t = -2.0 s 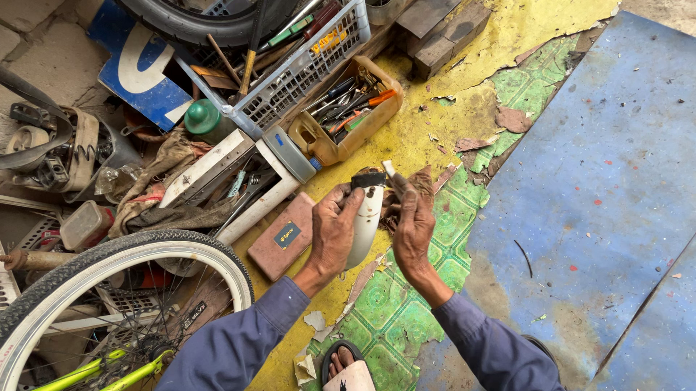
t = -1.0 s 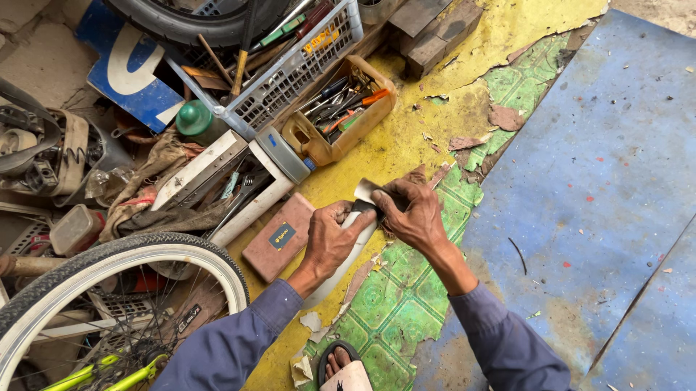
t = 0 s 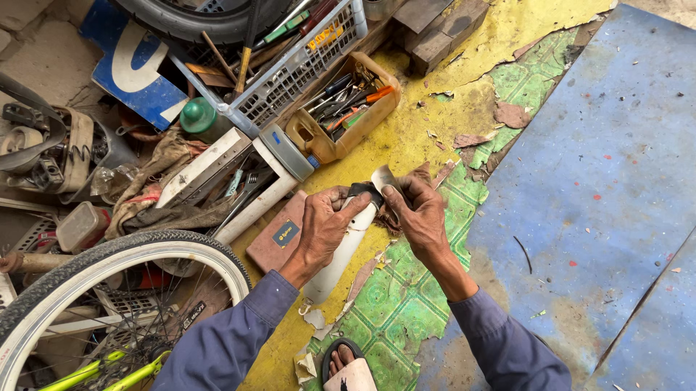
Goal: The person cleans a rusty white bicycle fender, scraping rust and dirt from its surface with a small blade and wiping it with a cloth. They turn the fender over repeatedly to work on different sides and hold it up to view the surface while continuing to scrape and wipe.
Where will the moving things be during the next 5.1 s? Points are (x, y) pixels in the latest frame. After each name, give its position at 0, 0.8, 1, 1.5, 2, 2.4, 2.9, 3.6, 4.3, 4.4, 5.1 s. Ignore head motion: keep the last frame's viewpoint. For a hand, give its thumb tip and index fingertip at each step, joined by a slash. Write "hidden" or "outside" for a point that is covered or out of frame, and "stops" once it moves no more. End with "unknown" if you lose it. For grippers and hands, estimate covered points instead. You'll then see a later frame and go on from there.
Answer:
white bicycle fender: (343, 250) (364, 226) (347, 265) (344, 264) (265, 285) (344, 262) (338, 270) (338, 259) (340, 263) (339, 260) (338, 251)
small piece of sandpaper: (384, 179) (380, 198) (377, 197) (380, 188) (378, 208) (392, 187) (380, 194) (381, 191) (387, 199) (386, 201) (383, 190)
left hand: (368, 196)/(368, 203) (387, 226)/(374, 221) (380, 224)/(368, 224) (378, 215)/(371, 224) (382, 235)/(372, 233) (375, 208)/(373, 214) (377, 216)/(375, 220) (370, 208)/(366, 214) (377, 219)/(364, 220) (373, 215)/(363, 217) (345, 187)/(346, 197)
right hand: (387, 190)/(386, 191) (382, 205)/(390, 214) (383, 203)/(391, 218) (383, 198)/(391, 214) (382, 211)/(389, 226) (395, 188)/(397, 203) (384, 198)/(390, 199) (385, 192)/(395, 195) (385, 203)/(389, 201) (386, 206)/(388, 201) (385, 195)/(391, 201)

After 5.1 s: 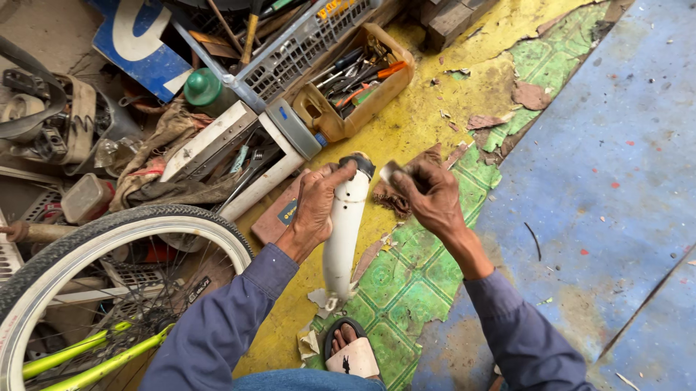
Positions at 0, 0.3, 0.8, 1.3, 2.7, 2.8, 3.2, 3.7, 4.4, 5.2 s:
white bicycle fender: (344, 231) (352, 225) (362, 237) (383, 214) (372, 153) (377, 154) (380, 164) (377, 159) (354, 149) (366, 158)
small piece of sandpaper: (391, 172) (373, 190) (379, 189) (391, 172) (342, 155) (344, 154) (335, 173) (370, 154) (358, 148) (349, 162)
left hand: (353, 167)/(353, 177) (341, 154)/(345, 157) (351, 161)/(352, 162) (343, 161)/(348, 168) (312, 154)/(322, 170) (311, 153)/(325, 173) (320, 162)/(318, 165) (308, 161)/(323, 181) (304, 157)/(321, 147) (310, 171)/(329, 171)
right hand: (393, 176)/(399, 183) (367, 195)/(362, 198) (374, 193)/(364, 187) (392, 177)/(390, 170) (348, 161)/(358, 172) (350, 162)/(359, 175) (345, 174)/(354, 183) (366, 165)/(370, 178) (364, 158)/(372, 154) (349, 174)/(345, 168)

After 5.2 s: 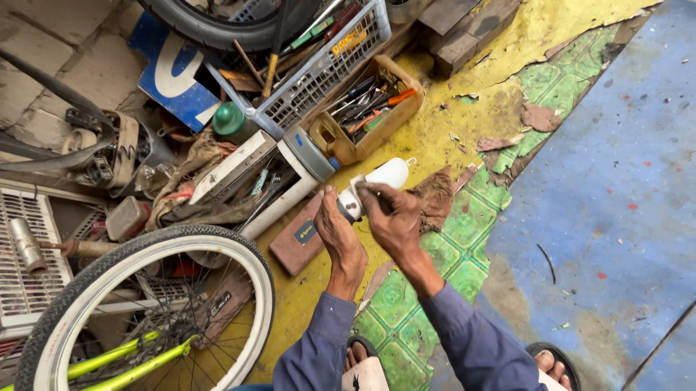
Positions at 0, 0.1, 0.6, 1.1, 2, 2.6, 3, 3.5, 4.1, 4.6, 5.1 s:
white bicycle fender: (377, 180) (378, 183) (376, 184) (379, 185) (365, 195) (370, 187) (366, 188) (368, 183) (376, 178) (375, 180) (379, 186)
small piece of sandpaper: (359, 185) (346, 201) (345, 200) (343, 202) (381, 172) (349, 186) (380, 173) (394, 163) (330, 191) (335, 188) (322, 197)
left hand: (324, 193)/(342, 193) (327, 193)/(346, 193) (327, 194)/(342, 190) (326, 191)/(345, 191) (315, 197)/(331, 195) (304, 198)/(316, 194) (302, 207)/(312, 203) (311, 198)/(319, 194) (311, 200)/(319, 195) (314, 196)/(321, 195) (305, 192)/(321, 194)
right hand: (359, 196)/(356, 190) (360, 198)/(358, 190) (361, 199)/(359, 192) (364, 198)/(362, 190) (377, 190)/(373, 185) (360, 200)/(356, 190) (380, 188)/(376, 173) (391, 199)/(393, 164) (356, 225)/(334, 200) (364, 222)/(343, 197) (352, 230)/(329, 207)

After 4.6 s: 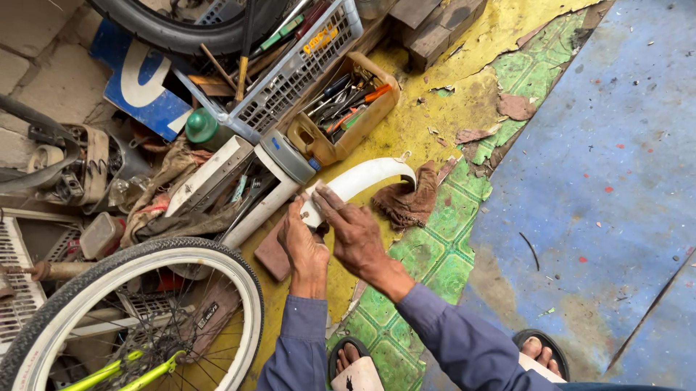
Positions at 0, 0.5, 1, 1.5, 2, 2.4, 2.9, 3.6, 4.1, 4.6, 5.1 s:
small piece of sandpaper: (318, 190) (304, 199) (328, 184) (361, 167) (393, 165) (335, 178) (313, 192) (319, 186) (303, 204) (326, 182) (303, 195)
left hand: (296, 199)/(304, 198) (288, 196)/(304, 197) (284, 195)/(302, 195) (280, 201)/(301, 196) (285, 197)/(296, 193) (283, 199)/(301, 196) (282, 198)/(302, 195) (283, 199)/(304, 196) (276, 208)/(298, 196) (283, 206)/(301, 198) (279, 209)/(291, 204)
right hand: (349, 222)/(325, 198) (337, 231)/(312, 210) (356, 222)/(337, 188) (375, 205)/(365, 170) (389, 183)/(386, 157) (359, 208)/(343, 183) (344, 221)/(323, 195) (348, 219)/(327, 191) (333, 242)/(305, 218) (355, 219)/(337, 188) (341, 227)/(314, 200)

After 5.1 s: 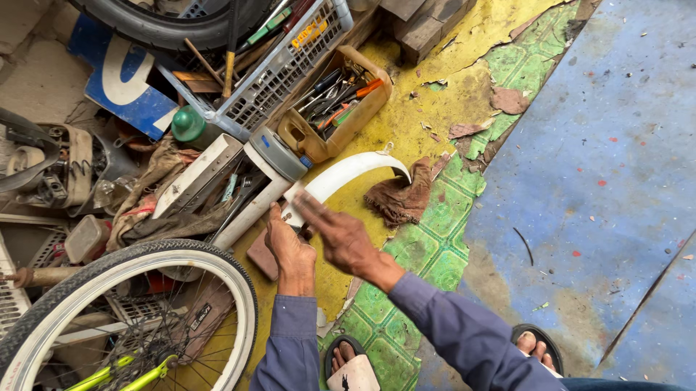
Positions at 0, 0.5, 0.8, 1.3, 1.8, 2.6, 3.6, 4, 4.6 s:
white bicycle fender: (345, 171) (346, 172) (351, 181) (356, 190) (359, 194) (346, 190) (348, 178) (348, 175) (350, 180)
small piece of sandpaper: (295, 193) (293, 195) (362, 158) (342, 175) (304, 194) (356, 167) (295, 202) (325, 178) (296, 203)
left hand: (271, 207)/(284, 202) (276, 203)/(293, 197) (286, 199)/(301, 201) (286, 187)/(303, 198) (286, 189)/(305, 198) (276, 200)/(286, 198) (271, 208)/(280, 206) (274, 214)/(285, 208) (276, 207)/(289, 198)
right hand: (335, 224)/(306, 198) (337, 231)/(304, 206) (379, 187)/(364, 160) (367, 206)/(350, 179) (321, 238)/(307, 204) (373, 193)/(363, 166) (331, 234)/(304, 209) (352, 214)/(332, 183) (329, 235)/(305, 219)

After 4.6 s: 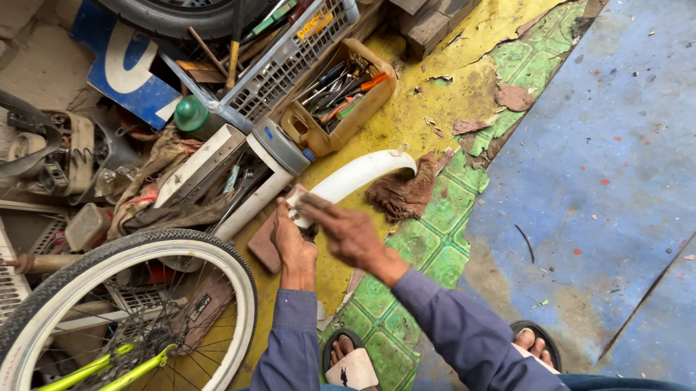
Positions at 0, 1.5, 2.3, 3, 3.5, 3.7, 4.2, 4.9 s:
white bicycle fender: (352, 175) (391, 207) (395, 237) (390, 243) (394, 242) (395, 240) (399, 239) (403, 236)
small piece of sandpaper: (298, 197) (388, 191) (401, 202) (386, 219) (391, 217) (391, 213) (406, 211) (402, 209)
left hand: (277, 200)/(291, 191) (363, 214)/(387, 222) (378, 224)/(390, 229) (371, 217)/(385, 219) (375, 218)/(390, 226) (379, 217)/(394, 228) (382, 218)/(398, 228) (389, 211)/(402, 227)
right hand: (330, 229)/(306, 212) (402, 186)/(392, 187) (404, 200)/(408, 203) (387, 220)/(403, 224) (390, 216)/(405, 217) (391, 211)/(404, 211) (404, 211)/(412, 215) (401, 205)/(416, 214)

